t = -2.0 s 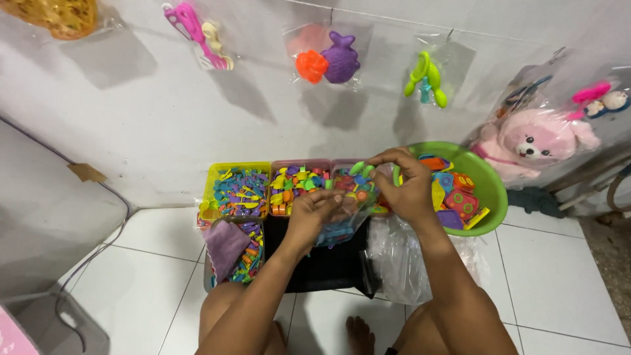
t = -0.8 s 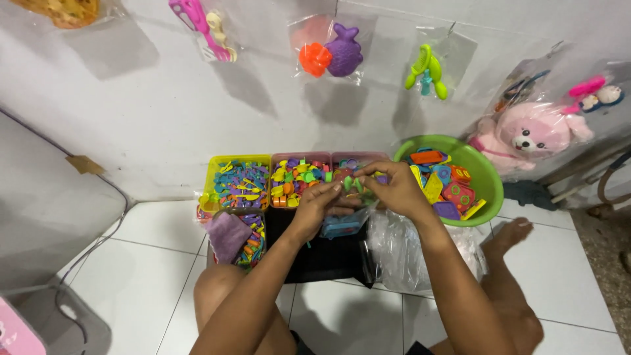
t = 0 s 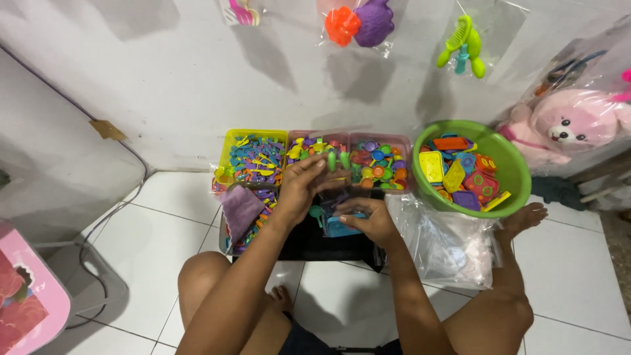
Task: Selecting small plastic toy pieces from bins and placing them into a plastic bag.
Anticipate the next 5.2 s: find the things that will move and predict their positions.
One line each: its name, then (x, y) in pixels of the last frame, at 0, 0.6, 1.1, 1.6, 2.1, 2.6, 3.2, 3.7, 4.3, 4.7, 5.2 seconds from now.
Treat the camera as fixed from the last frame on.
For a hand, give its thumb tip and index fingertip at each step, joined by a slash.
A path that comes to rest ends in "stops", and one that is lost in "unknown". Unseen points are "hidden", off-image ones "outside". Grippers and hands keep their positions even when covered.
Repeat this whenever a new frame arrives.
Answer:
clear plastic bag with blue toy tray: (337, 187) (343, 187) (356, 172) (364, 169) (361, 171) (362, 175) (363, 180) (361, 179) (356, 170) (355, 163) (350, 158)
green toy pieces: (338, 160) (351, 198) (359, 183) (364, 193) (364, 196) (365, 193) (363, 190) (361, 183) (353, 180) (352, 180) (347, 187)
left hand: (322, 162)/(330, 155) (342, 192)/(338, 165) (340, 198)/(342, 184) (354, 206)/(353, 197) (357, 209)/(358, 202) (354, 208)/(358, 200) (355, 203)/(360, 198) (354, 199)/(358, 189) (346, 192)/(351, 180) (341, 188)/(350, 172) (340, 178)/(346, 169)
right hand: (340, 219)/(339, 207) (341, 211)/(342, 197) (364, 186)/(367, 176) (373, 194)/(377, 192) (368, 204)/(374, 193) (364, 209)/(370, 202) (366, 206)/(373, 202) (371, 191)/(372, 189) (365, 178)/(367, 177) (361, 174)/(363, 166) (359, 171)/(359, 166)

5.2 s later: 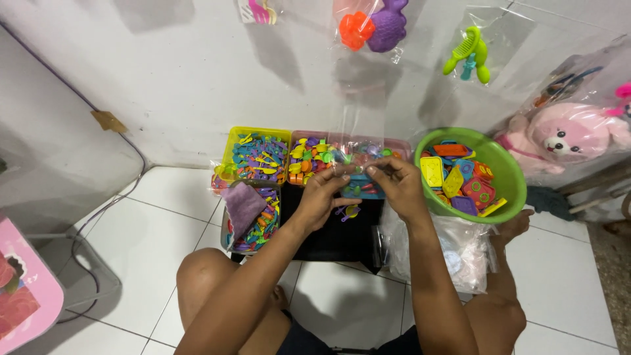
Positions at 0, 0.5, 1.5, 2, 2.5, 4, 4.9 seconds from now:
clear plastic bag with blue toy tray: (359, 158) (323, 160) (314, 165) (332, 170) (352, 185) (362, 186) (366, 187)
green toy pieces: (355, 185) (330, 210) hidden hidden hidden hidden hidden
purple toy utensils: (343, 213) hidden hidden (365, 154) (364, 152) (369, 150) (369, 157)
left hand: (349, 177)/(354, 169) (307, 147)/(315, 143) (309, 157)/(315, 144) (330, 167)/(334, 157) (356, 170)/(360, 164) (359, 174)/(362, 166) (372, 175)/(372, 159)
right hand: (368, 170)/(368, 166) (347, 190)/(345, 185) (344, 202)/(340, 198) (377, 165)/(368, 163) (378, 153)/(379, 146) (383, 155)/(385, 135) (384, 157)/(384, 138)

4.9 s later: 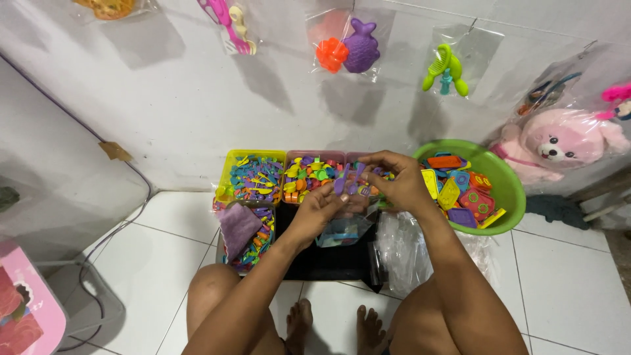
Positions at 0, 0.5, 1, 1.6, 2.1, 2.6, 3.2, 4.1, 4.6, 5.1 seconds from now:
clear plastic bag with blue toy tray: (347, 209) (343, 205) (336, 186) (337, 180) (328, 187) (331, 186) (330, 185) (346, 183) (343, 184) (329, 175)
purple toy utensils: (348, 179) (346, 183) (342, 170) (334, 160) (324, 173) (333, 179) (332, 177) (345, 175) (339, 192) (332, 183)
left hand: (351, 197)/(352, 181) (332, 184)/(344, 180) (320, 157)/(334, 149) (315, 170)/(318, 161) (306, 162)/(308, 150) (316, 177)/(314, 170) (311, 169)/(308, 157) (334, 215)/(340, 193) (336, 211)/(338, 196) (326, 195)/(325, 191)
right hand: (363, 179)/(361, 160) (357, 180)/(354, 165) (350, 199)/(353, 156) (338, 205)/(336, 193) (334, 205)/(329, 200) (338, 196)/(331, 194) (336, 194)/(330, 187) (358, 179)/(354, 171) (352, 190)/(352, 177) (349, 205)/(350, 188)

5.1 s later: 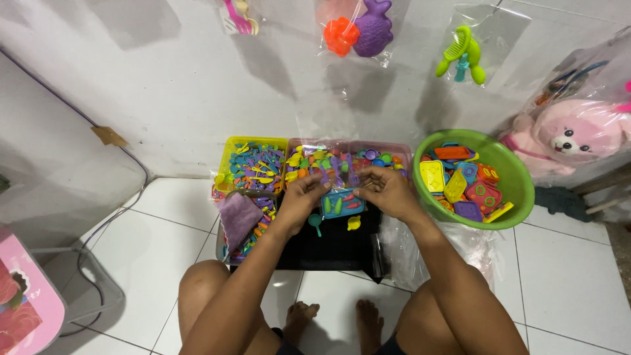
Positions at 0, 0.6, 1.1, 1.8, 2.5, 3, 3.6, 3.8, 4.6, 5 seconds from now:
clear plastic bag with blue toy tray: (335, 163) (338, 178) (342, 181) (343, 178) (342, 178) (348, 178) (351, 185) (353, 186) (354, 187) (331, 193)
purple toy utensils: (338, 172) (339, 174) (341, 179) (346, 168) (345, 166) (350, 166) (353, 185) (353, 187) hidden hidden
left hand: (332, 185)/(331, 180) (335, 185)/(331, 179) (340, 194)/(336, 182) (335, 189)/(336, 186) (331, 186)/(334, 184) (331, 186)/(335, 180) (337, 194)/(341, 184) (339, 195)/(343, 186) (336, 180)/(340, 171) (315, 170)/(321, 162)
right hand: (355, 195)/(357, 177) (351, 191)/(354, 181) (346, 188)/(348, 184) (352, 182)/(352, 178) (351, 180)/(357, 181) (361, 169)/(362, 175) (361, 169)/(361, 172) (362, 168)/(363, 168) (361, 184)/(359, 174) (352, 185)/(366, 161)

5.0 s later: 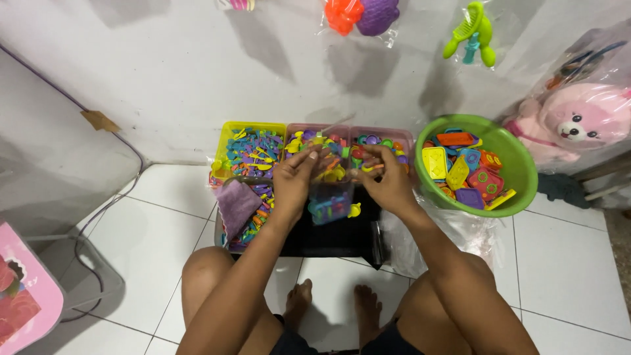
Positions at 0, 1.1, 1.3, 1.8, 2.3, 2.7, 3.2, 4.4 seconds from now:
clear plastic bag with blue toy tray: (330, 179) (327, 183) (322, 164) (313, 171) (321, 172) (338, 191) (340, 192) (337, 181)
small yellow toy pot: (355, 210) (355, 210) (355, 210) (346, 212) (357, 160) (369, 153) (359, 173) (353, 166)
left hand: (314, 156)/(320, 147) (324, 158)/(325, 153) (315, 156)/(314, 150) (307, 153)/(303, 147) (315, 160)/(313, 154) (341, 178)/(339, 172) (341, 178)/(341, 172) (333, 170)/(334, 162)
right hand: (352, 172)/(366, 147) (358, 182)/(346, 154) (356, 189)/(353, 185) (354, 209)/(348, 201) (365, 160)/(363, 149) (363, 165)/(368, 144) (357, 171)/(358, 164) (360, 166)/(363, 159)

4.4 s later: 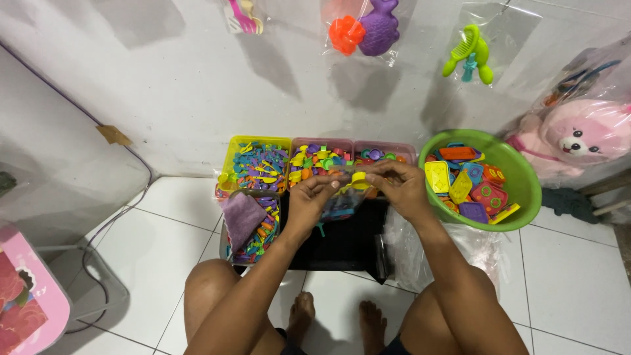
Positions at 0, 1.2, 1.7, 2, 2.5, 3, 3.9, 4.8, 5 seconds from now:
clear plastic bag with blue toy tray: (343, 194) (317, 183) (323, 181) (341, 195) (345, 203) (348, 202) (346, 201) (345, 191) (345, 192)
small yellow toy pot: (359, 180) (316, 191) (320, 194) (336, 210) (345, 214) (345, 217) (347, 215) (351, 202) (352, 203)
small teal toy pan: (320, 228) (310, 223) (359, 195) (383, 144) (360, 171) (366, 173) (350, 184) (342, 177) (339, 184)
left hand: (339, 184)/(340, 176) (309, 167)/(309, 161) (318, 172)/(317, 167) (337, 182)/(337, 177) (346, 189)/(346, 184) (347, 191)/(346, 185) (345, 190)/(346, 184) (331, 178)/(332, 169) (333, 178)/(333, 166)
right hand: (365, 180)/(368, 173) (314, 230)/(313, 222) (363, 195)/(361, 193) (385, 162)/(389, 139) (355, 181)/(358, 169) (369, 174)/(368, 170) (355, 183)/(355, 175) stops

